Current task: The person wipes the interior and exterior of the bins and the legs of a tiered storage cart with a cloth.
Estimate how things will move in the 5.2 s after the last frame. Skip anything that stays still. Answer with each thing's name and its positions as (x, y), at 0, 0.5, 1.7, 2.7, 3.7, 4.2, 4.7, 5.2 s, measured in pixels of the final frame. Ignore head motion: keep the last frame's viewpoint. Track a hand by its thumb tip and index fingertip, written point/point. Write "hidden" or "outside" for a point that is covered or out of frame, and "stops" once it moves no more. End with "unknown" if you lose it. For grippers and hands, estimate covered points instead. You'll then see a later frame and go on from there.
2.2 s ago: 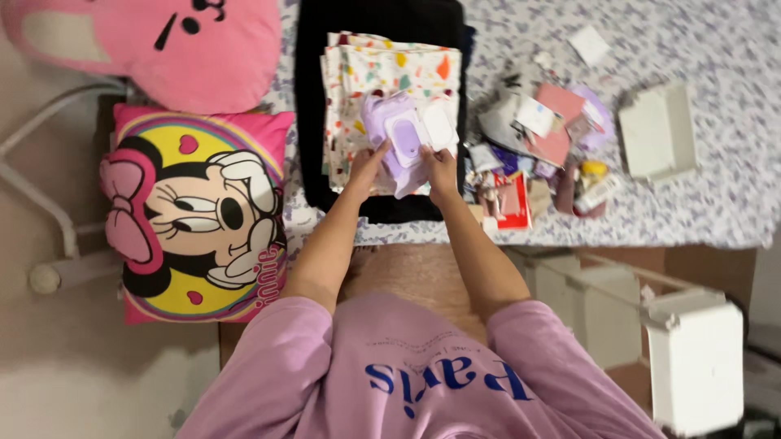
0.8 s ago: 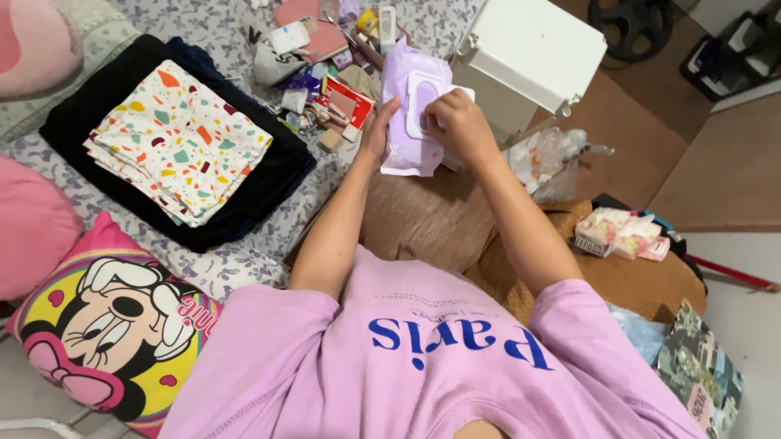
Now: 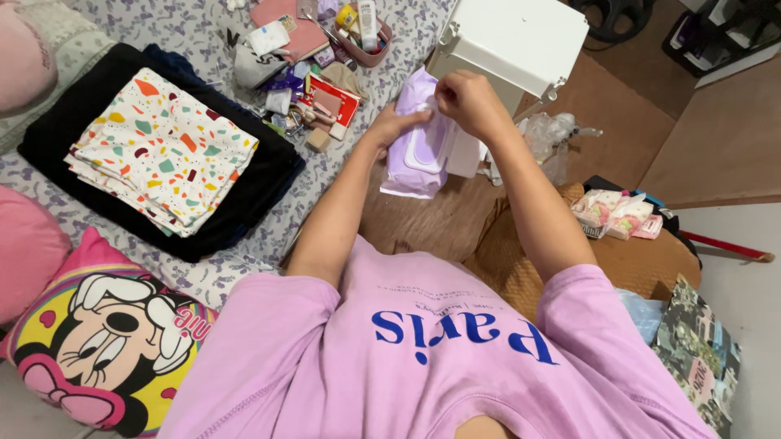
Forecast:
purple wet wipes pack: (419, 137) (412, 122) (399, 125) (395, 107) (269, 117) (129, 152) stops
white wet wipe: hidden hidden (465, 38) (445, 148) (375, 164) (348, 134) (414, 134) (476, 116)
left hand: (430, 118)/(427, 108) (417, 94)/(405, 91) (400, 98)/(377, 94) (381, 67)/(378, 69) (220, 99)/(230, 108) (335, 125)/(324, 106) (399, 94)/(401, 94) (463, 74)/(463, 83)
right hand: (441, 97)/(440, 89) (426, 131)/(421, 124) outside (413, 123)/(409, 114) (349, 128)/(348, 117) (360, 127)/(351, 84) (426, 134)/(429, 131) (538, 93)/(522, 94)

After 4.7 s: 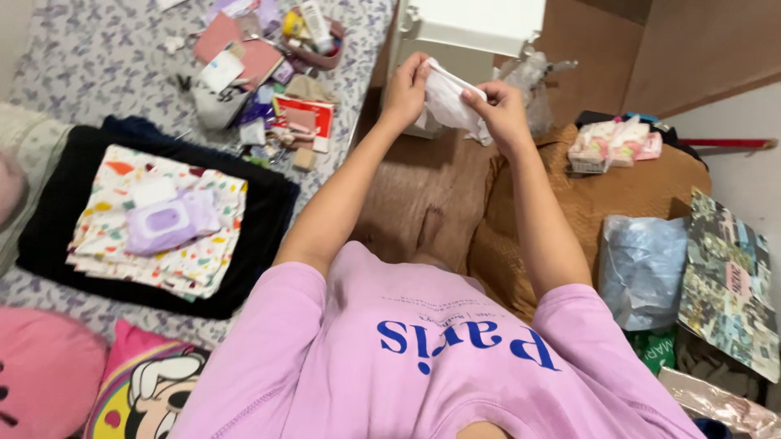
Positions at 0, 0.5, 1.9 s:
white wet wipe: (453, 100) (499, 65) outside
left hand: (428, 64)/(428, 63) (472, 27)/(471, 37) outside
right hand: (467, 96)/(466, 92) (564, 22)/(545, 28) (444, 12)/outside

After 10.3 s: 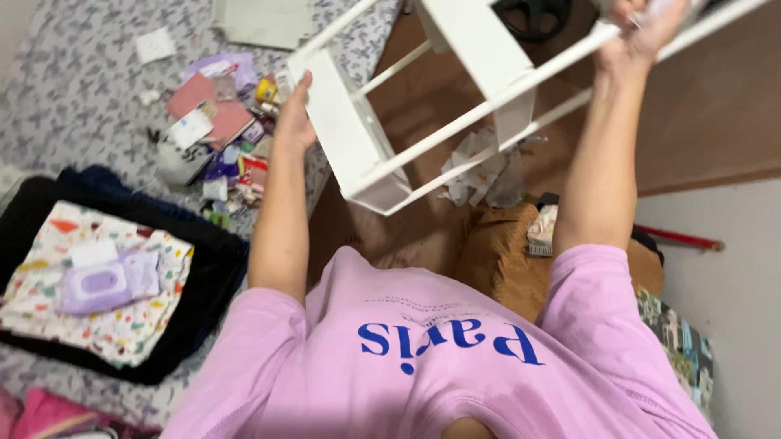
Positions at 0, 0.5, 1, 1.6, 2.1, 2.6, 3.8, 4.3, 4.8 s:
white wet wipe: (647, 12) (547, 128) (421, 95) (519, 29) (491, 111) (414, 173) (390, 153) (419, 122) (433, 162)
white tiered storage cart: (470, 73) (464, 79) (399, 86) (395, 99) (417, 106) (429, 108) (446, 132) stops
left hand: (312, 73)/(318, 77) (338, 29)/(345, 22) (423, 52)/(421, 27) (446, 106)/(459, 73) (406, 124)/(428, 121) (398, 140)/(394, 114) (383, 111)/(384, 112) (386, 107)/(386, 108) (384, 103)/(381, 104)
right hand: outside/(657, 3) (575, 113)/(552, 116) (406, 125)/(400, 142) (497, 56)/(471, 65) (474, 117)/(472, 117) (420, 163)/(425, 156) (400, 152)/(384, 141) (423, 148)/(411, 124) (435, 181)/(433, 156)

